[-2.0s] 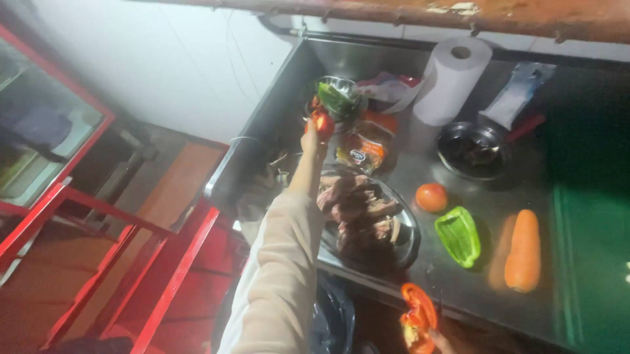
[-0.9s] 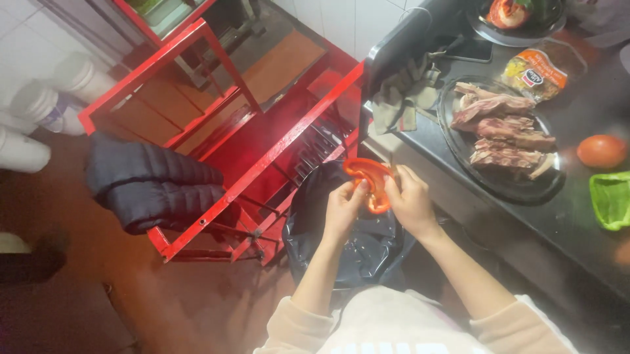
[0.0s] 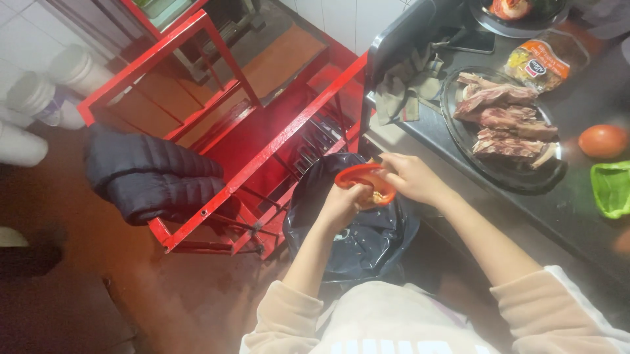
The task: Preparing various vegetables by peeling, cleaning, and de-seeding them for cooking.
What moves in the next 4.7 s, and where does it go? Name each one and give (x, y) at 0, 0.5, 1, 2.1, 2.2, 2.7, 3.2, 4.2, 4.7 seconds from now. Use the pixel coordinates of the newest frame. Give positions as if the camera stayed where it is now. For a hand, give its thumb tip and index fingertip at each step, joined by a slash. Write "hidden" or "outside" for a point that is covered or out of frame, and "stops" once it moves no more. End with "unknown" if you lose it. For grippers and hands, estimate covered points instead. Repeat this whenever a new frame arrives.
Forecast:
red bell pepper half: (365, 185) (369, 184) (366, 185) (359, 177) (359, 176) (356, 165) (316, 156) (326, 167) (330, 170)
black-handled knife: hidden hidden hidden (427, 166) (428, 167) (427, 159) (404, 176) (398, 178) (404, 183)
left hand: (367, 187)/(372, 175) (363, 190)/(360, 172) (352, 183)/(350, 176) (352, 177)/(343, 164) (352, 175)/(344, 162) (348, 166)/(345, 153) (312, 154)/(304, 150) (326, 170)/(320, 164) (327, 173)/(329, 166)
right hand: (378, 174)/(377, 163) (377, 170)/(370, 173) (382, 173)/(378, 167) (370, 178)/(381, 178) (368, 184)/(379, 184) (364, 182)/(382, 182) (351, 186)/(363, 179) (343, 193)/(359, 186) (348, 184)/(364, 185)

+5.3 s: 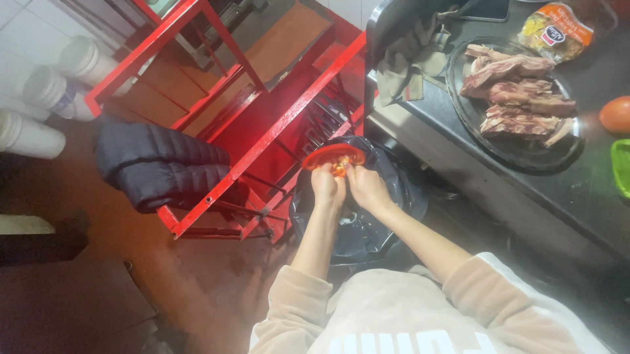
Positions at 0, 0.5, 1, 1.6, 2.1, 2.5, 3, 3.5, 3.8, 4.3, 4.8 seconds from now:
red bell pepper half: (334, 158) (328, 159) (333, 150) (337, 139) (334, 146) (327, 152) (335, 153) (333, 162) (357, 164) (358, 186) (359, 189)
black-handled knife: hidden hidden (356, 131) hidden hidden hidden hidden hidden hidden hidden (433, 144)
left hand: (330, 162)/(332, 154) (326, 157)/(331, 147) (331, 154)/(325, 141) (332, 153)/(317, 143) (327, 153)/(335, 152) (325, 151)/(329, 148) (331, 155)/(335, 150) (328, 157)/(325, 157) (343, 172)/(344, 152) (361, 174)/(351, 169) (365, 180)/(349, 175)
right hand: (347, 165)/(356, 176) (351, 168)/(359, 186) (349, 158)/(356, 144) (350, 151)/(357, 145) (355, 153)/(359, 145) (357, 145)/(365, 132) (348, 164)/(361, 173) (358, 173)/(367, 162) (365, 152)/(359, 144) (370, 156)/(370, 149) (370, 171)/(385, 159)

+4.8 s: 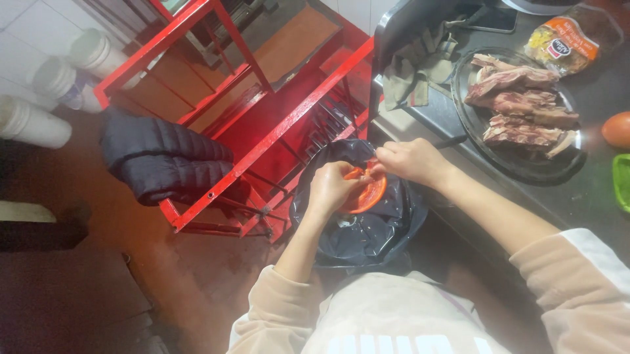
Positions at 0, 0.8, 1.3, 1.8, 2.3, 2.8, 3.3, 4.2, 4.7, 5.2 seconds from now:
red bell pepper half: (364, 189) (372, 150) (574, 171) (591, 149) stops
large carrot: hidden outside outside (616, 196) (450, 212) (468, 244) (461, 312) (348, 245) (328, 202) (342, 201)
black-handled knife: (439, 146) (610, 201) outside hidden hidden hidden (501, 333) (373, 260) (362, 205) (534, 222)
left hand: (370, 179)/(354, 174) (372, 143)/(370, 143) (578, 173)/(564, 152) (564, 202)/outside (448, 204)/(448, 186) (463, 258)/(464, 225) (449, 304)/(455, 276) (356, 242)/(344, 220) (343, 206)/(327, 185) (350, 206)/(333, 186)
right hand: (375, 171)/(391, 160) (418, 189)/(425, 176) outside (626, 207)/(621, 208) (510, 209)/(493, 210) (504, 243)/(498, 237) (450, 331)/(495, 319) (357, 248)/(368, 247) (354, 208)/(368, 200) (494, 197)/(496, 187)

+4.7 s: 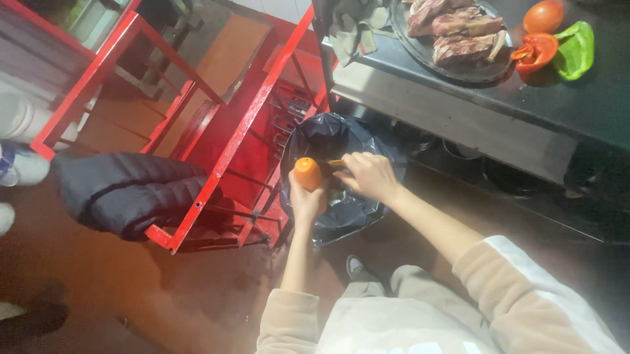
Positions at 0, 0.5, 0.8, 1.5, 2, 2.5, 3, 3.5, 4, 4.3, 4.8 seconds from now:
large carrot: (309, 178) (322, 171) (380, 157) (416, 164) (416, 185) (394, 201) (338, 208) (301, 201) (296, 191) (293, 195) (302, 206)
black-handled knife: (343, 163) (501, 129) (589, 111) (606, 91) (606, 91) (606, 91) hidden hidden hidden hidden hidden
red-handled vegetable peeler: hidden hidden hidden hidden hidden (450, 190) (319, 204) (317, 193) (305, 190) (309, 193) (307, 201)
left hand: (326, 181)/(303, 165) (332, 179)/(310, 163) (383, 169)/(367, 146) (408, 181)/(396, 154) (402, 201)/(399, 172) (397, 214)/(380, 184) (323, 226)/(296, 219) (289, 196)/(311, 190) (284, 186)/(304, 183) (280, 192)/(296, 185) (289, 204)/(306, 197)
right hand: (336, 176)/(347, 163) (459, 125)/(458, 116) (541, 109)/(541, 92) (590, 196)/(601, 192) (608, 176)/(625, 182) (451, 195)/(445, 183) (337, 178)/(320, 191) (319, 197)/(312, 188) (311, 197)/(310, 189) (318, 201)/(311, 191) (315, 205)/(310, 198)

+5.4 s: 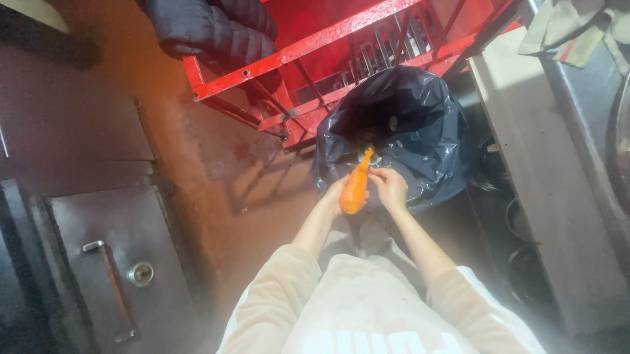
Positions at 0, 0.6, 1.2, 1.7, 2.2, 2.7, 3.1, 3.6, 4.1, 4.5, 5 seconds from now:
large carrot: (355, 188) (355, 178) (357, 176) (357, 180) (357, 174) (359, 163) (359, 168) (356, 165) (360, 164) (360, 173) (356, 169)
red-handled vegetable peeler: (372, 171) (366, 188) (369, 178) (383, 160) (374, 164) (371, 172) (381, 142) (367, 173) (375, 156) (381, 147) (368, 167)
left hand: (348, 173)/(364, 180) (348, 161)/(363, 165) (350, 165)/(361, 162) (351, 165)/(364, 164) (353, 159)/(365, 160) (349, 150)/(365, 154) (353, 153)/(368, 159) (352, 152)/(364, 153) (349, 148)/(368, 153) (353, 159)/(368, 166) (351, 156)/(365, 157)
right hand: (371, 176)/(372, 171) (371, 193)/(370, 186) (373, 185)/(372, 178) (384, 162)/(386, 160) (376, 169)/(376, 163) (377, 174)/(376, 167) (383, 146)/(383, 140) (372, 179)/(372, 171) (381, 162)/(380, 155) (384, 149)/(384, 145) (369, 173)/(368, 166)

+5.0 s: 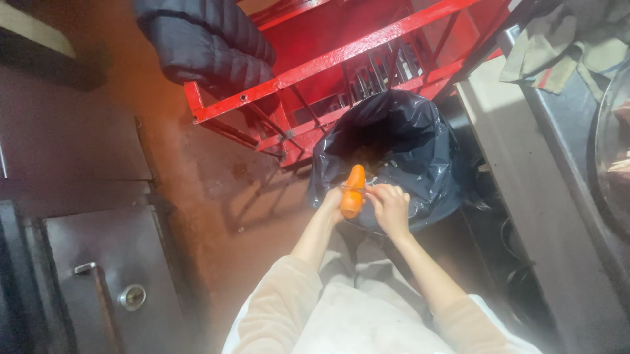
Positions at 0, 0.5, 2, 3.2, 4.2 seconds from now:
red-handled vegetable peeler: (365, 191) (366, 181) (361, 190) (375, 167) (367, 161)
left hand: (349, 179)/(362, 179) (343, 175)/(357, 179) (344, 182)/(358, 187) (349, 186)/(358, 180) (363, 194)/(352, 174)
right hand: (366, 196)/(365, 189) (373, 186)/(372, 180) (366, 194)/(365, 188) (378, 170)/(377, 165) (373, 170)/(365, 160)

